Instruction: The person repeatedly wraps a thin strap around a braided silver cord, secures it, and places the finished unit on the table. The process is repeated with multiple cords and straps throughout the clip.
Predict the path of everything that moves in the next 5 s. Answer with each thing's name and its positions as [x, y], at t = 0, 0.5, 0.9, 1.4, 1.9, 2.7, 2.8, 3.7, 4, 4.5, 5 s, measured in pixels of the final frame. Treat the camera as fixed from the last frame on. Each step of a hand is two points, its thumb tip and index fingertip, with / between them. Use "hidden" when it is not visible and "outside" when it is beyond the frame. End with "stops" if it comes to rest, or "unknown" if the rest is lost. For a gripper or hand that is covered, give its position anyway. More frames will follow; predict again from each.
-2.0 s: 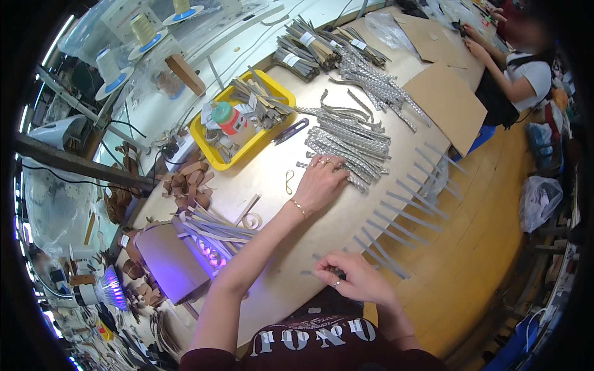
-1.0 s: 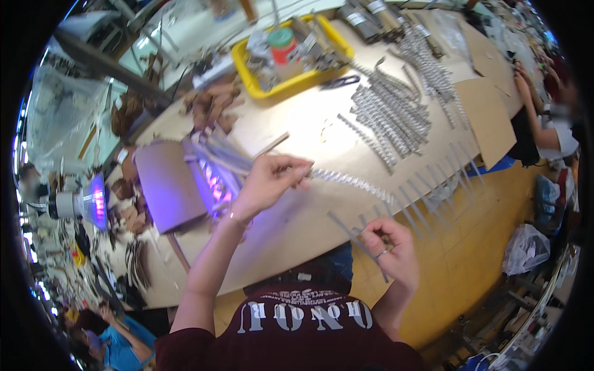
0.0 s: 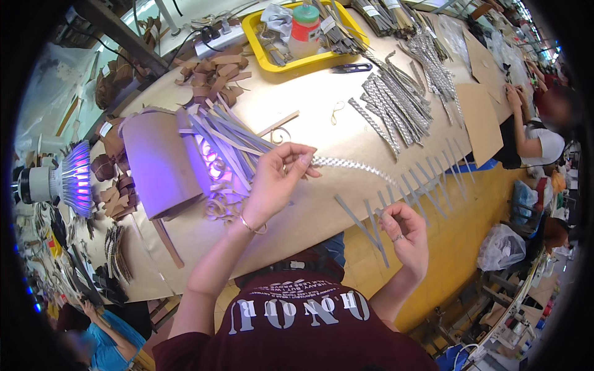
thin gray strap: [390, 218] [382, 215] [375, 224] [373, 226] [370, 229] [370, 229] [370, 229] hidden hidden hidden hidden
braided silver cord: [351, 164] [359, 139] stops
bunch of gray and tan straps: [234, 137] [234, 137] [234, 137] [234, 137] [234, 137] [236, 147] [247, 133] [237, 80] [242, 81] stops
thin gray strap: hidden hidden hidden hidden hidden hidden hidden hidden [271, 94] [256, 161] [220, 150]
curled paper strip: [279, 136] [279, 136] [279, 136] [279, 136] [288, 142] [300, 151] hidden hidden hidden [300, 124] [300, 124]
left hand: [308, 156]/[312, 153] [321, 131]/[325, 129] [323, 167]/[328, 139] [340, 226]/[359, 207] [289, 225]/[298, 207] [257, 199]/[250, 174] [259, 200]/[251, 174] [269, 221]/[270, 205] [255, 196]/[250, 177] [222, 153]/[226, 137] [251, 192]/[249, 178]
right hand: [383, 217]/[382, 218] [376, 206]/[376, 207] [369, 212]/[369, 215] [366, 222]/[375, 233] [263, 157]/[276, 125] [234, 148]/[243, 135] [244, 134]/[254, 126] [263, 96]/[275, 92] [270, 89]/[280, 93] [279, 179]/[284, 183] [263, 201]/[259, 192]

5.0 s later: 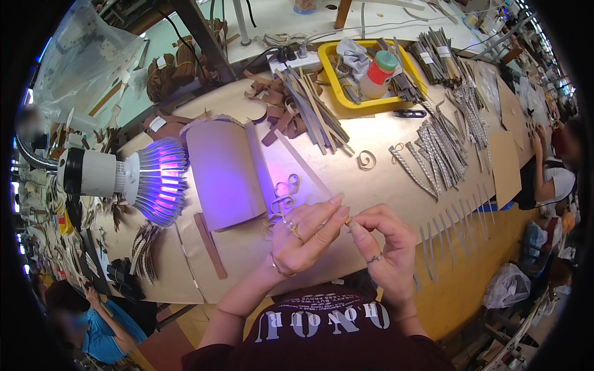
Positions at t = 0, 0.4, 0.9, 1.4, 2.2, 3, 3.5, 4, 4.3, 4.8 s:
thin gray strap: [314, 177] [322, 184] [321, 176] [322, 179] [326, 197] [431, 268] [419, 220] [398, 271] [385, 262] [385, 271]
pile of curled paper strips: [284, 204] [284, 204] [284, 204] [284, 204] [284, 204] [284, 204] [284, 204] [284, 204] [284, 204] [297, 215]
curled paper strip: hidden hidden hidden hidden [303, 193] [303, 193] [304, 154] [304, 154] [304, 154] hidden
left hand: [333, 219]/[342, 208] [332, 227]/[344, 207] [333, 222]/[342, 207] [335, 219]/[344, 206] [310, 193]/[312, 189] [307, 197]/[310, 186] [368, 230]/[381, 204] [388, 278]/[392, 268] [319, 239]/[312, 203] [326, 203]/[312, 170]
right hand: [352, 229]/[349, 221] [355, 224]/[352, 219] [354, 223]/[352, 220] [352, 221]/[353, 220] [358, 236]/[358, 232] [480, 286]/[465, 292] [437, 239]/[427, 243] [397, 251]/[406, 243] [383, 248]/[393, 247] [387, 253]/[405, 263]

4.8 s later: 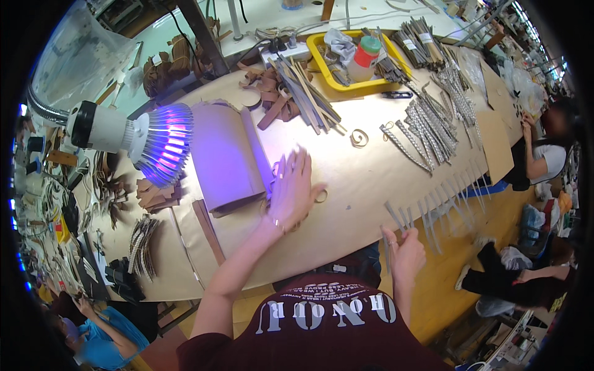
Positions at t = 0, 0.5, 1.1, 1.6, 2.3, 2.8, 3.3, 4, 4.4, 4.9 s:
pile of curled paper strips: [295, 195] [291, 207] [279, 199] [487, 198] hidden hidden hidden hidden hidden hidden
curled paper strip: [358, 138] [344, 154] hidden hidden hidden hidden hidden hidden hidden hidden
bunch of braided silver cords: [428, 132] [428, 132] [428, 132] [428, 132] [428, 132] [428, 132] [428, 132] [428, 132] [424, 131] [412, 133]
left hand: [323, 184]/[307, 152] [296, 232]/[264, 203] [286, 221]/[245, 196] [324, 199]/[312, 172] [326, 211]/[321, 183] [329, 213]/[328, 185] [336, 212]/[333, 185] [330, 222]/[328, 206] [319, 214]/[320, 203] [331, 215]/[334, 207]
right hand: [388, 231]/[406, 240] [322, 207]/[339, 143] [269, 200]/[264, 189] [466, 197]/[466, 184] [401, 202]/[399, 203] [408, 206]/[406, 208] [433, 226]/[434, 226] [424, 147]/[440, 123] [422, 145]/[433, 130] [407, 167]/[424, 128]

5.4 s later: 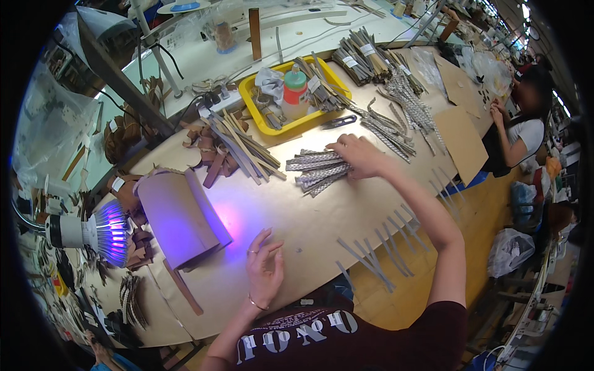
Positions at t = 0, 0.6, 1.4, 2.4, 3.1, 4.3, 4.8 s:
small bunch of braided silver cords: [388, 135] [388, 139] [418, 150] [326, 147] stops
left hand: [279, 252]/[280, 244] [282, 250]/[283, 242] [280, 248]/[283, 241] [279, 253]/[280, 246] [300, 276]/[281, 248] [299, 279]/[280, 253] [320, 261]/[308, 229]
right hand: [351, 168]/[332, 144] [388, 150]/[395, 137] [407, 138]/[412, 138] [326, 150]/[324, 146] [288, 240]/[288, 226] [351, 269]/[364, 269] [342, 275]/[352, 276]

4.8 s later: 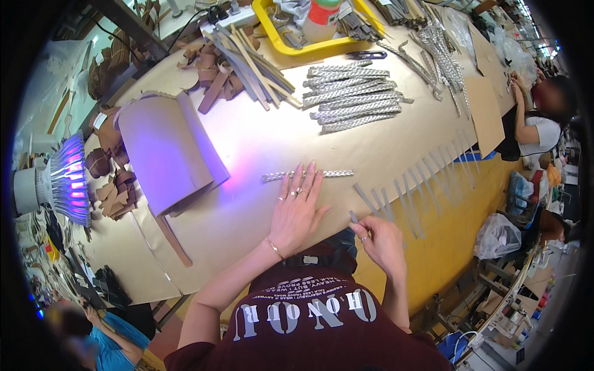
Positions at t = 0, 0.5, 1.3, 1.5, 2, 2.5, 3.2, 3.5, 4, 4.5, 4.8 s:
thin gray strap: [357, 228] [374, 240] [364, 219] [346, 214] [403, 188] [374, 193] [324, 190] [292, 188] [288, 187] [291, 187] [290, 194]
braided silver cord: [308, 174] [378, 134] [372, 136] stops
braided silver cord: hidden hidden [309, 172] [298, 180] [372, 143] stops
braided silver cord: hidden hidden hidden hidden hidden [346, 96] [288, 185] [297, 182] stops
left hand: [328, 208]/[319, 170] [379, 143]/[374, 118] [275, 176]/[271, 164] [263, 201]/[255, 183] [349, 150]/[346, 139] [318, 98]/[312, 94] [270, 215]/[256, 194] [274, 215]/[258, 193] stops
right hand: [351, 227]/[360, 229] [357, 238]/[360, 233] [353, 215]/[356, 214] [336, 211]/[344, 207] [383, 188]/[396, 180] [360, 195]/[368, 189] [310, 185]/[317, 187] [274, 187]/[281, 187] [271, 188]/[281, 188] [271, 188]/[280, 189] [282, 198]/[286, 195]

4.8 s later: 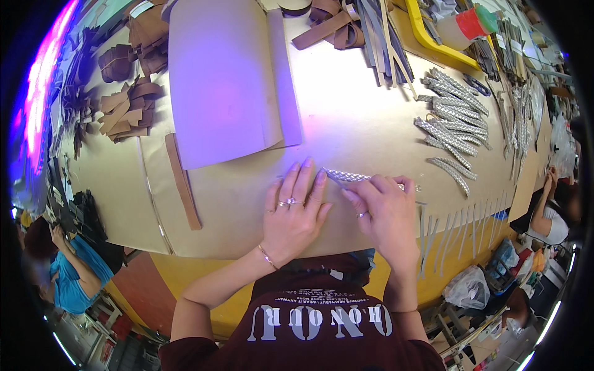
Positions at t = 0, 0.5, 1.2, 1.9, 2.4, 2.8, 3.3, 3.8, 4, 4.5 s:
thin gray strap: [367, 193] [368, 205] [409, 205] [356, 207] [354, 204] [351, 203] [356, 200] stops
braided silver cord: [369, 179] [379, 186] [382, 179] [356, 195] stops
left hand: [323, 203]/[319, 172] [323, 199]/[336, 176] [329, 203]/[329, 191] [316, 216]/[317, 192] [313, 219]/[311, 196] [311, 218]/[310, 192] [312, 216]/[309, 186] [307, 216]/[305, 185] [307, 218]/[303, 187] [341, 235]/[329, 191]
right hand: [349, 190]/[352, 188] [368, 209]/[364, 200] [403, 207]/[411, 207] [342, 200]/[346, 199] [332, 194]/[339, 196] [333, 191]/[338, 193] [351, 195]/[360, 199] [350, 196]/[358, 198] [348, 195]/[357, 199] [371, 201]/[380, 205]

